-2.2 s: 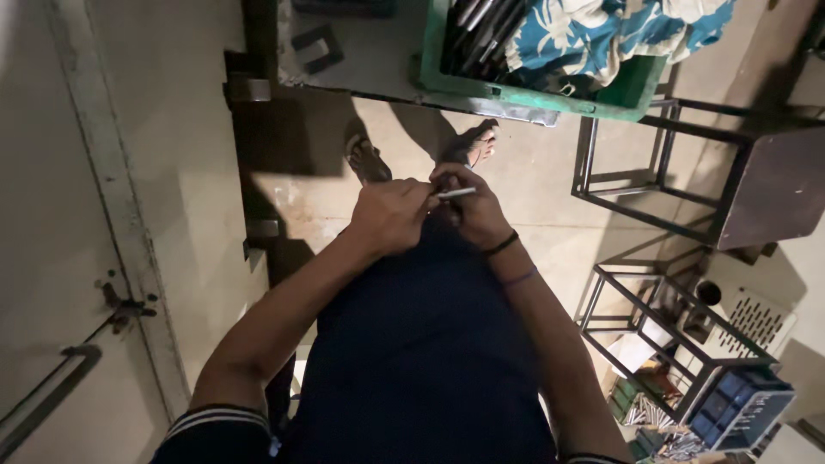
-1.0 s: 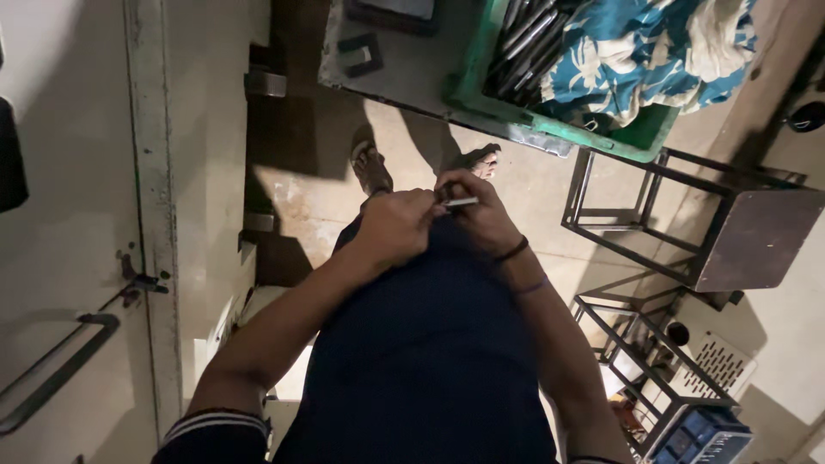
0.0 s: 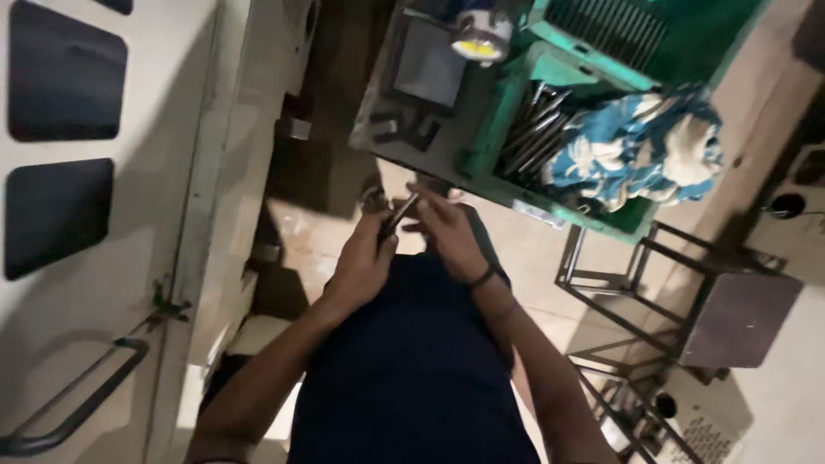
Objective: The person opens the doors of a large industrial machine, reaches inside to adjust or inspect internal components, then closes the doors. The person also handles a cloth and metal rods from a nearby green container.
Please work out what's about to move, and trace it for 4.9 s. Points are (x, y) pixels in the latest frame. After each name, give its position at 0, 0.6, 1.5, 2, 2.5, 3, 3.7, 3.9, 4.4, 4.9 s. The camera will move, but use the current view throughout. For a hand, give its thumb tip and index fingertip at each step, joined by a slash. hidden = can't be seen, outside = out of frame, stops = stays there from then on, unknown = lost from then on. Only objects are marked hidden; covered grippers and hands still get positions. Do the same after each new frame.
shiny machined metal rod: (400, 214) (603, 69) hidden hidden hidden hidden hidden hidden hidden hidden
dark metal rod blank: hidden hidden hidden hidden hidden (531, 177) (315, 247) (252, 268) (93, 320) (99, 316)
left hand: (396, 235)/(391, 209) (381, 260)/(367, 228) (348, 262)/(333, 241) (284, 315)/(269, 304) (263, 379)/(252, 375) (216, 394)/(207, 386) outside outside outside outside
right hand: (423, 201)/(414, 187) (615, 66)/(618, 60) (552, 51)/(563, 38) (527, 98)/(529, 92) (488, 177)/(479, 152) (512, 163)/(511, 170) (6, 374)/outside (63, 330)/(30, 313) (43, 344)/outside (70, 348)/(31, 302)

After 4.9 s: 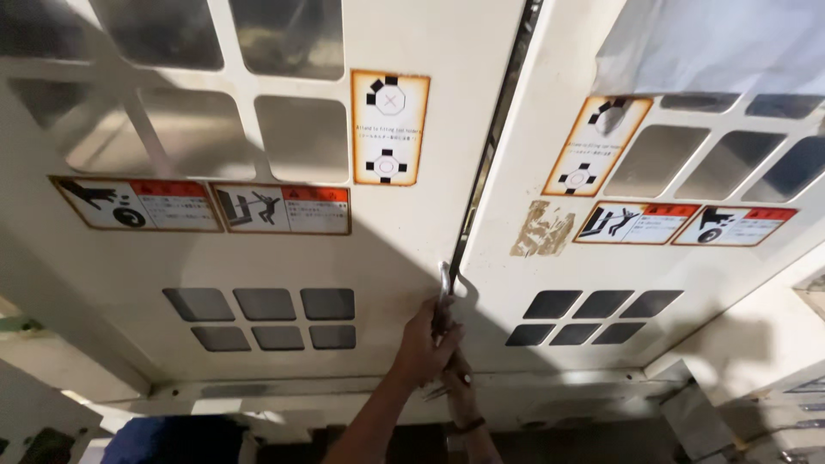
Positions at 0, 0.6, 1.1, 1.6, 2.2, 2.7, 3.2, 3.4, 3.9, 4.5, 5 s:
cream sliding machine door with attached paper sheet: (635, 223) (639, 216) (637, 216) (640, 218) (635, 215) (639, 216) (646, 215) (644, 215) (650, 215) stops

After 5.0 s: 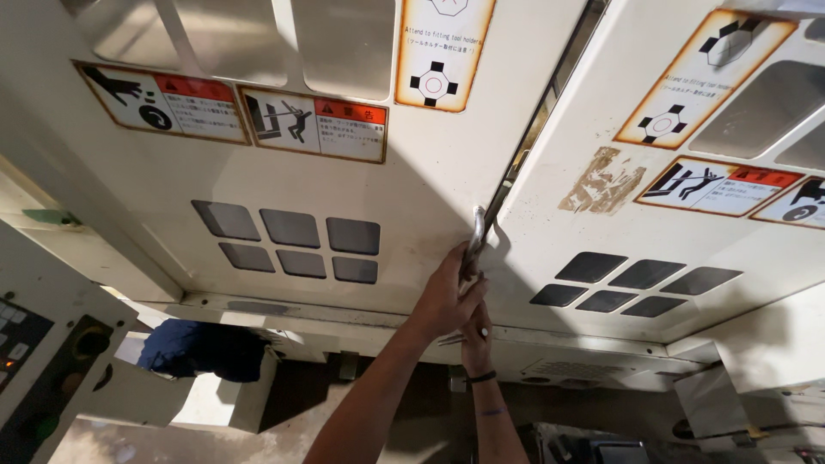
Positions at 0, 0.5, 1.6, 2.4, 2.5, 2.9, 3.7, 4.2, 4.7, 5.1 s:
cream sliding machine door with windows and warning labels: (313, 125) (316, 126) (315, 126) (314, 126) (314, 126) (313, 127) (311, 126) (310, 129) (301, 133) (292, 120)

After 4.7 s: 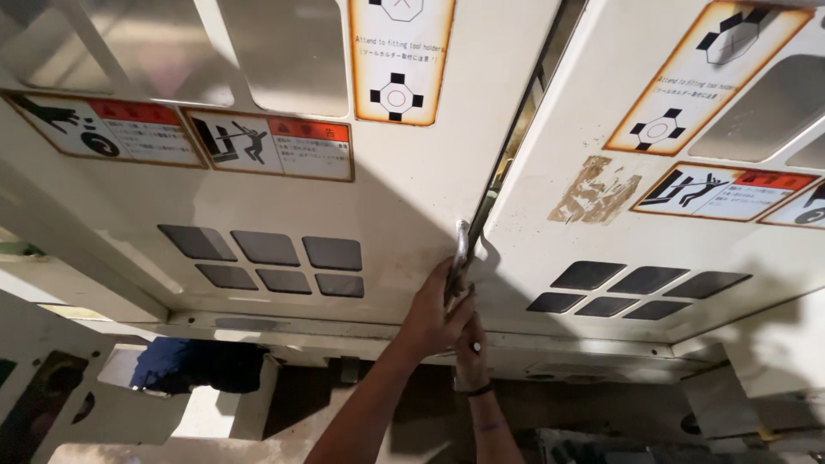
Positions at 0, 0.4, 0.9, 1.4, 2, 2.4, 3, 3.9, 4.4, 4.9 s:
cream sliding machine door with windows and warning labels: (271, 144) (260, 131) (272, 146) (280, 137) (277, 137) (277, 141) (292, 137) (279, 146) stops
cream sliding machine door with attached paper sheet: (719, 192) (714, 200) (702, 192) (707, 186) (711, 190) (708, 190) (698, 194) (689, 184) (687, 188) (694, 185)

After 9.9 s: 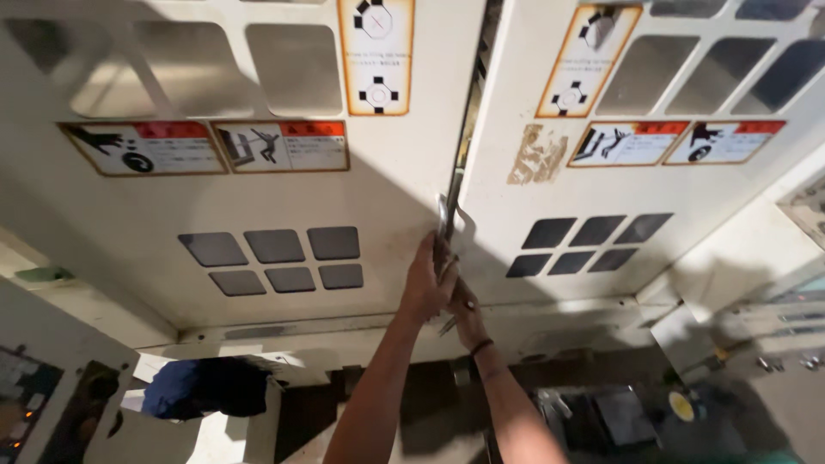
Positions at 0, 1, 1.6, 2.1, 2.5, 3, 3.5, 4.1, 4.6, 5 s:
dark metal rod blank: (465, 302) (465, 316) (469, 311) (478, 317) (483, 316) (489, 310) (482, 309) (480, 296) (479, 285) (473, 296)
cream sliding machine door with windows and warning labels: (282, 146) (283, 146) (300, 144) (294, 162) (296, 149) (289, 151) (285, 149) (298, 143) (300, 152) (303, 149)
cream sliding machine door with attached paper sheet: (627, 143) hidden (552, 109) (648, 146) (661, 156) (650, 147) (655, 150) (519, 215) (502, 212) (498, 211)
left hand: (455, 264)/(438, 232) (449, 267)/(431, 238) (458, 274)/(440, 235) (477, 278)/(460, 241) (479, 270)/(457, 236) (471, 261)/(450, 231) (463, 256)/(442, 229) (462, 259)/(438, 238) stops
right hand: (450, 296)/(452, 271) (441, 312)/(440, 281) (450, 304)/(449, 287) (462, 313)/(473, 288) (464, 315)/(467, 290) (470, 315)/(465, 287) (464, 315)/(466, 285) (468, 280)/(463, 283) (457, 284)/(455, 274) (454, 278)/(449, 273)

